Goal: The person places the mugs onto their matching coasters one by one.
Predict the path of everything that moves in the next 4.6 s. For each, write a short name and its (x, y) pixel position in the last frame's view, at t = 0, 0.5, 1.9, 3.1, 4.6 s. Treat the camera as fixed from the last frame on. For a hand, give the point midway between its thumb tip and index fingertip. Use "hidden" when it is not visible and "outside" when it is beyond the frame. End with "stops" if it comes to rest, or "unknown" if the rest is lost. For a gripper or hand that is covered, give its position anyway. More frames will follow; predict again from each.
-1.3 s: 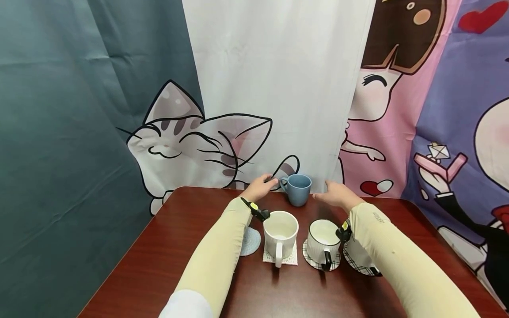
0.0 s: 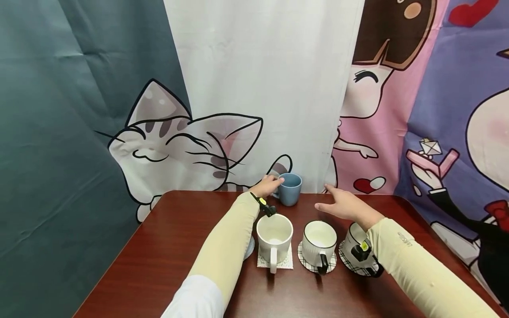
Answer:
blue mug: (289, 189) (284, 190) (239, 183) (229, 227) (234, 234)
left hand: (281, 181) (277, 196) (236, 186) (225, 239) (232, 251)
right hand: (321, 195) (320, 194) (260, 214) (236, 266) (236, 273)

